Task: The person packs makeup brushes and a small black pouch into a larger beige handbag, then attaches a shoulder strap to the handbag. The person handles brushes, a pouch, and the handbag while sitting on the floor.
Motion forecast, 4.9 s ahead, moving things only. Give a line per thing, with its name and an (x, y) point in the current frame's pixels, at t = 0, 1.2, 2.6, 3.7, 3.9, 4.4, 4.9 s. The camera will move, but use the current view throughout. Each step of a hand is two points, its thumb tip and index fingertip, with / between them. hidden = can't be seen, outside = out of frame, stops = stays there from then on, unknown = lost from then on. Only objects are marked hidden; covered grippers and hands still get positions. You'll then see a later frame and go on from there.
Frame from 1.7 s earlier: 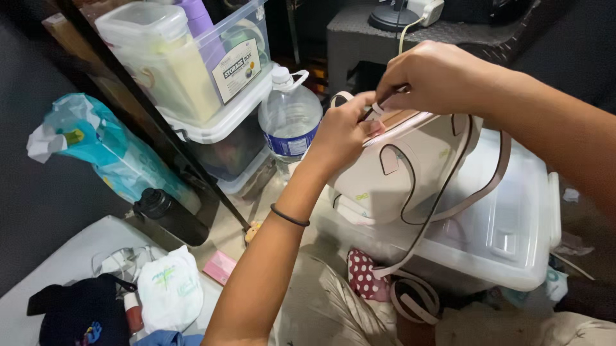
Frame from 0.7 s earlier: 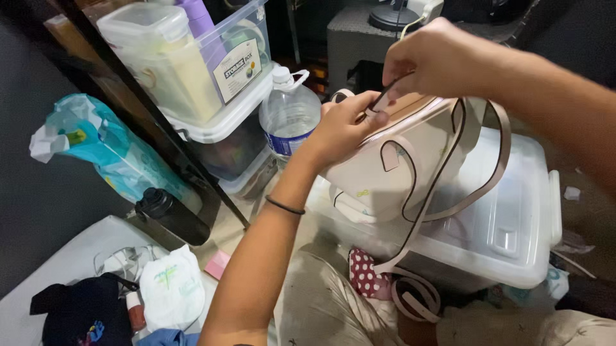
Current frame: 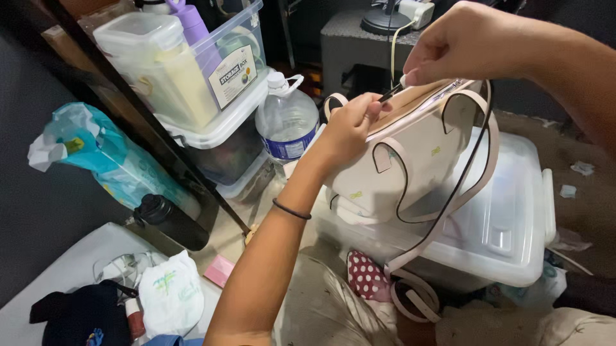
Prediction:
beige shoulder strap: (457, 187) (450, 180) (412, 188) (430, 182) (440, 178) (430, 183) (428, 180)
left hand: (378, 104)/(385, 107) (385, 102)/(385, 110) (380, 94)/(380, 113) (386, 103)/(383, 108) (386, 99)/(391, 93) (380, 95)/(392, 100) (375, 86)/(394, 95)
right hand: (413, 82)/(435, 75) (405, 90)/(398, 80) (386, 80)/(388, 84) (393, 95)/(387, 83) (392, 103)/(384, 89) (394, 91)/(394, 83) (388, 80)/(387, 77)

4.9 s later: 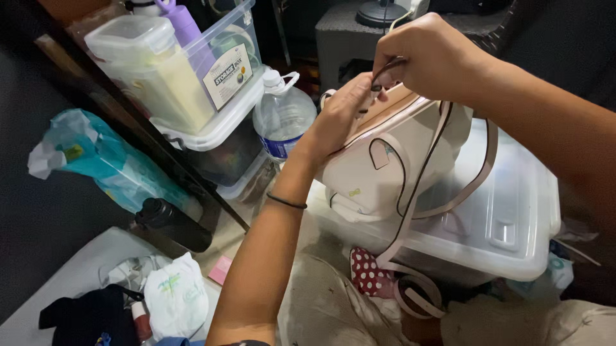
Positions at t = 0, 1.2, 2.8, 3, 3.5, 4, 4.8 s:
beige handbag: (397, 154) (406, 157) (471, 152) (471, 152) (471, 152) (471, 152) (452, 170)
beige shoulder strap: (424, 173) (435, 164) (439, 68) outside (427, 28) outside (413, 122)
left hand: (366, 82)/(386, 90) (370, 100)/(369, 100) outside (426, 63)/(438, 46) outside outside (430, 124)/(443, 58)
right hand: (379, 75)/(378, 72) (401, 75)/(392, 55) (584, 102)/(548, 136) (541, 49)/(511, 84) (580, 85)/(530, 113) outside/(601, 22) (475, 174)/(489, 146)

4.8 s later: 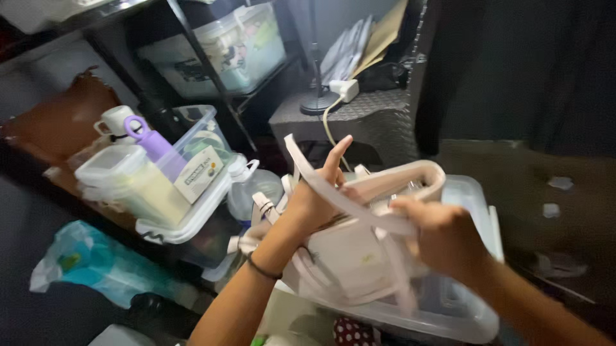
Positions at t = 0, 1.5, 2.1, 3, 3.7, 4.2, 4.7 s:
beige handbag: (351, 240) (360, 253) (364, 258) (355, 257) stops
beige shoulder strap: (332, 195) (390, 304) (420, 304) (417, 248) (409, 275) (403, 303) (399, 313)
left hand: (350, 192)/(343, 141) (424, 255)/(413, 246) (424, 249)/(418, 242) (413, 252)/(415, 242) (413, 239)/(413, 234) (417, 241)/(418, 238) (431, 236)/(431, 225)
right hand: (394, 231)/(397, 206) (465, 333)/(451, 266) (515, 291)/(518, 272) (469, 263)/(484, 259) (440, 255)/(452, 252) (437, 263)/(445, 261) (439, 263)/(451, 266)

